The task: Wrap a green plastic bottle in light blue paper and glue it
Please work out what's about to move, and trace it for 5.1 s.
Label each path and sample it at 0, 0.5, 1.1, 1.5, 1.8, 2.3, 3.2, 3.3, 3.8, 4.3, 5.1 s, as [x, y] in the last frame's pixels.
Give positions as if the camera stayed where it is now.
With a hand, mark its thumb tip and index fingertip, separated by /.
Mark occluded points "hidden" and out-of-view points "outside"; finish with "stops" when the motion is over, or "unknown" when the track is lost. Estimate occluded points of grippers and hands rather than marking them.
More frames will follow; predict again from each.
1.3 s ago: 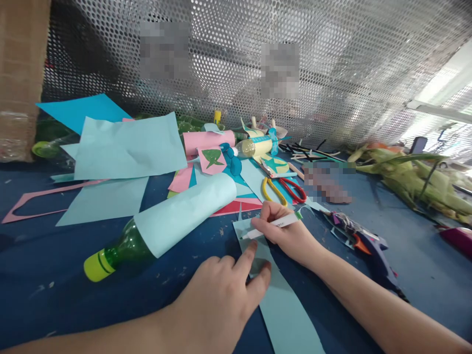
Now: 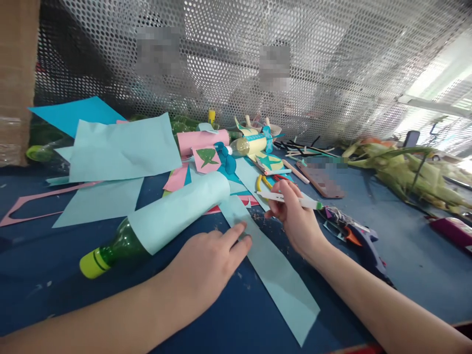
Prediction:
green plastic bottle wrapped in light blue paper: [164, 221] [164, 221] [187, 219] [204, 218] [213, 209] [228, 203] [240, 192] [241, 191] [240, 195] [234, 192] [197, 172]
white marker with green end: [289, 200] [278, 223] [263, 223] hidden hidden hidden [294, 279] stops
lime green bottle cap: [91, 265] [91, 265] [105, 258] [134, 242] [145, 224] [169, 213] [155, 210] [153, 202] [161, 181] hidden hidden
left hand: [224, 254]/[249, 240] [167, 212]/[167, 208] [112, 271]/[106, 260] [138, 255]/[136, 243] [148, 227]/[136, 237] [181, 225]/[175, 207] [162, 196]/[147, 221] [161, 196]/[145, 207] [167, 189]/[160, 184] [178, 195]/[180, 179] [209, 204]/[195, 151]
right hand: [279, 180]/[276, 194] [254, 214]/[256, 209] [276, 208]/[255, 193] [218, 232]/[210, 199] [226, 222]/[222, 191] [240, 213]/[237, 185] [257, 204]/[254, 180] [256, 204]/[254, 179] [254, 209]/[253, 184] [243, 206]/[244, 181] [237, 199]/[235, 162]

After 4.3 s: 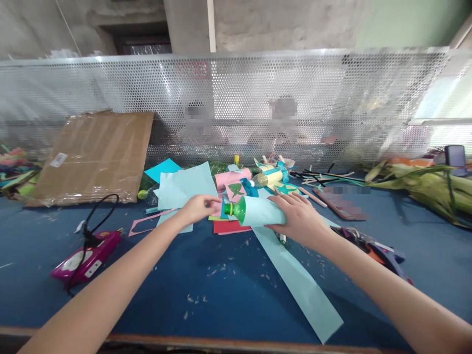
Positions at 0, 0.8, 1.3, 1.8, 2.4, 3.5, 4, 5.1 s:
green plastic bottle wrapped in light blue paper: [260, 211] [236, 198] [236, 212] [243, 216] [239, 217] [259, 210] [255, 216] [256, 221]
light blue paper strip: [295, 275] [295, 275] [299, 276] [293, 268] [290, 222] [299, 228] [288, 213] [283, 206]
left hand: [223, 213]/[222, 204] [244, 215]/[235, 186] [239, 223]/[245, 194] [243, 228]/[246, 200] [245, 234]/[249, 206] [202, 196]/[206, 201] [252, 237]/[253, 197] [254, 233]/[255, 201]
right hand: [267, 221]/[266, 202] [262, 215]/[258, 190] [295, 267]/[291, 255] [297, 266]/[288, 255] [300, 224]/[289, 206] [292, 226]/[297, 220] [287, 227]/[287, 218] [298, 216]/[291, 213]

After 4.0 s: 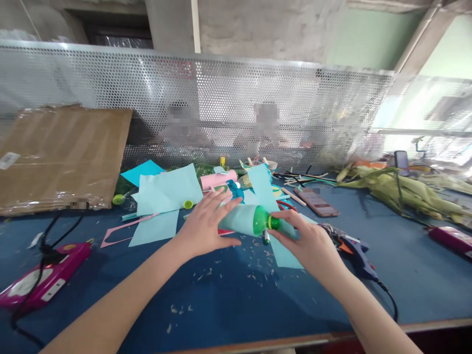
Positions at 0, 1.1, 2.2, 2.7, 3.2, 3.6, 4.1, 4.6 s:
green plastic bottle wrapped in light blue paper: [242, 218] [243, 223] [240, 233] [239, 228] [243, 220] [244, 217] [242, 222] [258, 225]
light blue paper strip: [273, 214] [270, 205] [266, 217] [271, 219] [287, 208] [291, 206] [285, 209] [284, 211]
left hand: [239, 240]/[240, 200] [241, 236]/[242, 204] [243, 246]/[243, 212] [239, 248]/[241, 208] [212, 244]/[219, 193] [210, 231]/[220, 205] [231, 235]/[229, 196] [272, 248]/[276, 213]
right hand: [272, 228]/[272, 219] [282, 217]/[276, 214] [272, 235]/[269, 220] [278, 231]/[277, 220] [291, 214]/[290, 210] [294, 210]/[293, 208] [286, 216]/[286, 211] [281, 222]/[281, 213]

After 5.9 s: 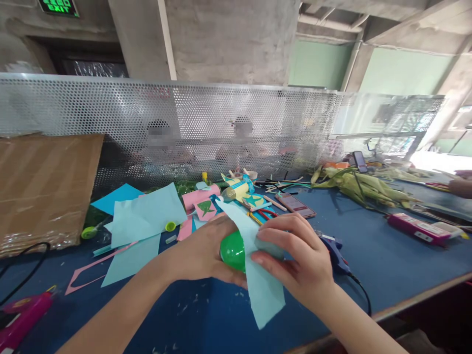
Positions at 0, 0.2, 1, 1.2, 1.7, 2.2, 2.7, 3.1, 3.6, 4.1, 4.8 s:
green plastic bottle wrapped in light blue paper: [229, 249] [231, 249] [227, 246] [227, 244] [204, 253] [196, 258] [195, 257] [194, 257] stops
light blue paper strip: [257, 258] [258, 266] [254, 262] [254, 259] [229, 230] [220, 220] [214, 214] [213, 213] [211, 213] [207, 209] [205, 205]
left hand: [253, 285]/[265, 231] [251, 280]/[263, 231] [246, 281]/[262, 225] [245, 277]/[255, 211] [216, 219]/[217, 172] [217, 198]/[217, 198] [208, 196]/[206, 198] [203, 196]/[201, 198] [201, 196]/[201, 197] [197, 193]/[197, 198] [201, 191]/[199, 190]
right hand: [257, 251]/[258, 242] [261, 254]/[258, 245] [254, 257]/[248, 232] [254, 252]/[245, 226] [232, 213]/[222, 197] [221, 205]/[224, 193] [222, 198]/[221, 199] [218, 196]/[217, 187] [218, 192]/[215, 196] [215, 191]/[216, 197] [215, 191]/[210, 191]

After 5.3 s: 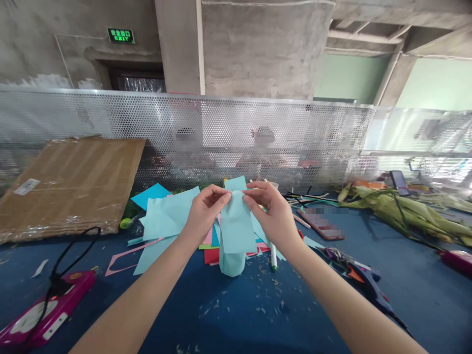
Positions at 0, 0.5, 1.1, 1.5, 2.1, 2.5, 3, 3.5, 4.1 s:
green plastic bottle wrapped in light blue paper: [232, 256] [231, 258] [233, 237] [219, 214] [211, 227] stops
light blue paper strip: [237, 210] [237, 212] [261, 199] [271, 259] [253, 293] [253, 282] [261, 292] [268, 306] [269, 310]
white marker with green end: [273, 255] [273, 255] [273, 255] [273, 255] [273, 255] [273, 255] [273, 255] [273, 255] [287, 260]
left hand: [235, 195]/[230, 198] [237, 195]/[232, 198] [239, 248]/[248, 225] [215, 232]/[218, 198] [256, 296]/[275, 247] [262, 259]/[251, 271] [252, 260]/[253, 253] [260, 294]/[255, 296] [262, 334]/[277, 309]
right hand: [246, 198]/[244, 192] [240, 198]/[244, 193] [266, 187]/[267, 184] [275, 247]/[272, 247] [266, 284]/[260, 263] [276, 253]/[262, 262] [269, 303]/[270, 271] [281, 310]/[271, 298] [279, 249]/[283, 249]

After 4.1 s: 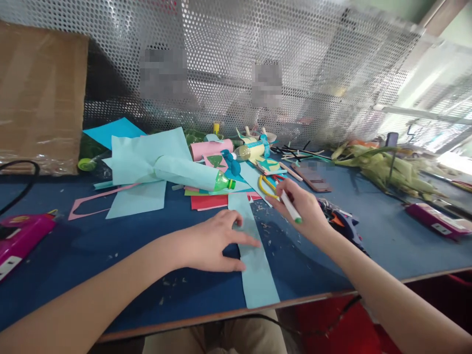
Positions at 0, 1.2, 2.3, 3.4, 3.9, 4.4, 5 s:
white marker with green end: [290, 206] [271, 222] [269, 226] [272, 220] [288, 209] [285, 201] [261, 207]
left hand: [244, 268]/[260, 248] [243, 314]/[262, 253] [248, 313]/[263, 252] unknown
right hand: [269, 197]/[273, 197] [252, 219]/[264, 224] [251, 229]/[263, 233] [253, 219]/[265, 224] [278, 197]/[279, 210] [266, 199]/[271, 201] [247, 208]/[262, 213]

